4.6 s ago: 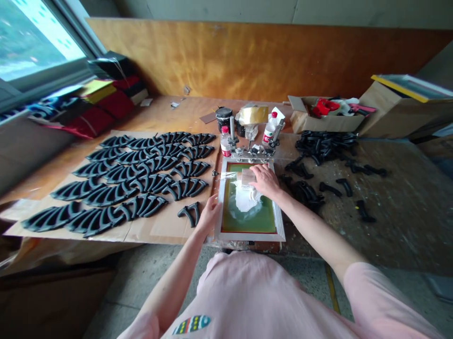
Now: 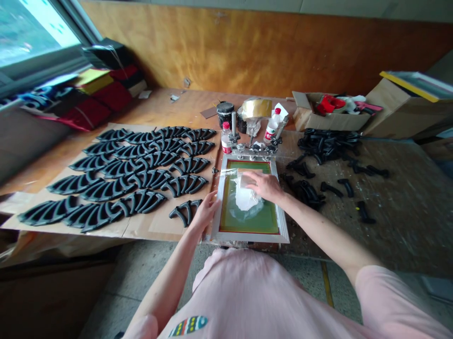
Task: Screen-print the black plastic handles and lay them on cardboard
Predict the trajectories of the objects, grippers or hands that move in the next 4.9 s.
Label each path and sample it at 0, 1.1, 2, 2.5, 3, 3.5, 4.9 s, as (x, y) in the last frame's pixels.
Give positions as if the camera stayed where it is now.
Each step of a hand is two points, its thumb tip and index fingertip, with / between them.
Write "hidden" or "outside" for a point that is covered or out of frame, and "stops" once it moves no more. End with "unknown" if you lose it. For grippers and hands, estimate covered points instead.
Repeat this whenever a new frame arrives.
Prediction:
screen-printing frame with green mesh: (250, 199) (266, 139) (266, 139) (254, 193) (249, 198) (249, 198) (280, 135)
small wooden squeegee: (247, 180) hidden hidden (253, 156) (248, 190) (247, 208) hidden
black plastic handle: hidden (186, 208) (181, 212) (177, 214) stops
black plastic handle: hidden hidden (248, 199) hidden hidden hidden (203, 218)
left hand: (221, 200)/(218, 193) (194, 212)/(197, 217) (201, 162)/(205, 165) (203, 180)/(216, 181) (222, 203)/(219, 197) (221, 203)/(220, 200) (200, 212)/(204, 216)
right hand: (247, 188)/(244, 177) (270, 190)/(270, 191) (252, 199)/(254, 195) (269, 195)/(270, 197) (251, 193)/(248, 192) (253, 207)/(244, 205) (268, 203)/(267, 202)

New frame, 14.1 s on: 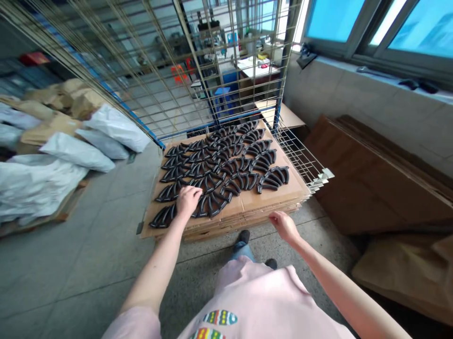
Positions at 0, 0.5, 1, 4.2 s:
hinged wire rack shelf: (198, 66) (198, 66) (198, 66) (209, 72)
left hand: (200, 192)/(201, 191) (218, 197)/(221, 196) (220, 197)/(222, 197) (150, 80)/(145, 83)
right hand: (271, 218)/(269, 220) (236, 193)/(236, 193) (233, 189)/(236, 191) (253, 188)/(252, 191)

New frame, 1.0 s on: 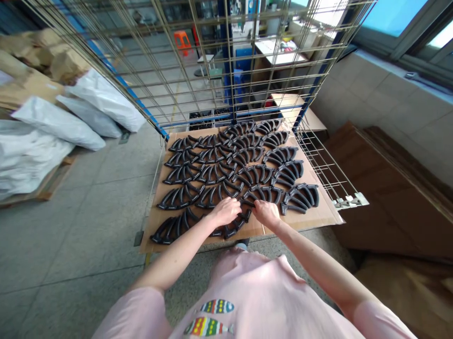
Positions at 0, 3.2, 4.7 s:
hinged wire rack shelf: (230, 61) (242, 51) (309, 164)
left hand: (237, 214)/(239, 214) (190, 63)/(172, 64) (432, 210)/(424, 207)
right hand: (254, 207)/(256, 207) (284, 215)/(279, 215) (430, 315)/(412, 310)

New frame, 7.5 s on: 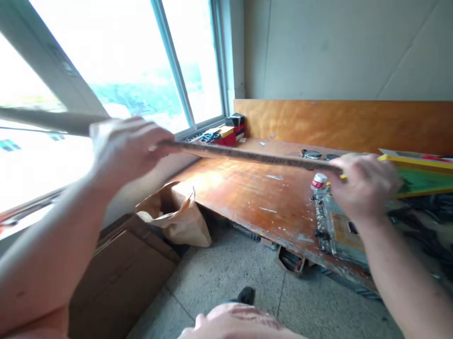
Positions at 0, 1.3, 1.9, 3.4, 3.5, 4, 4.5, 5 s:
plain flattened cardboard sheet: (226, 153) (241, 187) (241, 187) hidden hidden hidden hidden hidden
pile of black plastic handles: hidden outside outside (429, 203) (429, 202) (445, 225) (448, 232) (450, 239)
right hand: (328, 168)/(334, 166) (381, 268)/(375, 267) outside unknown

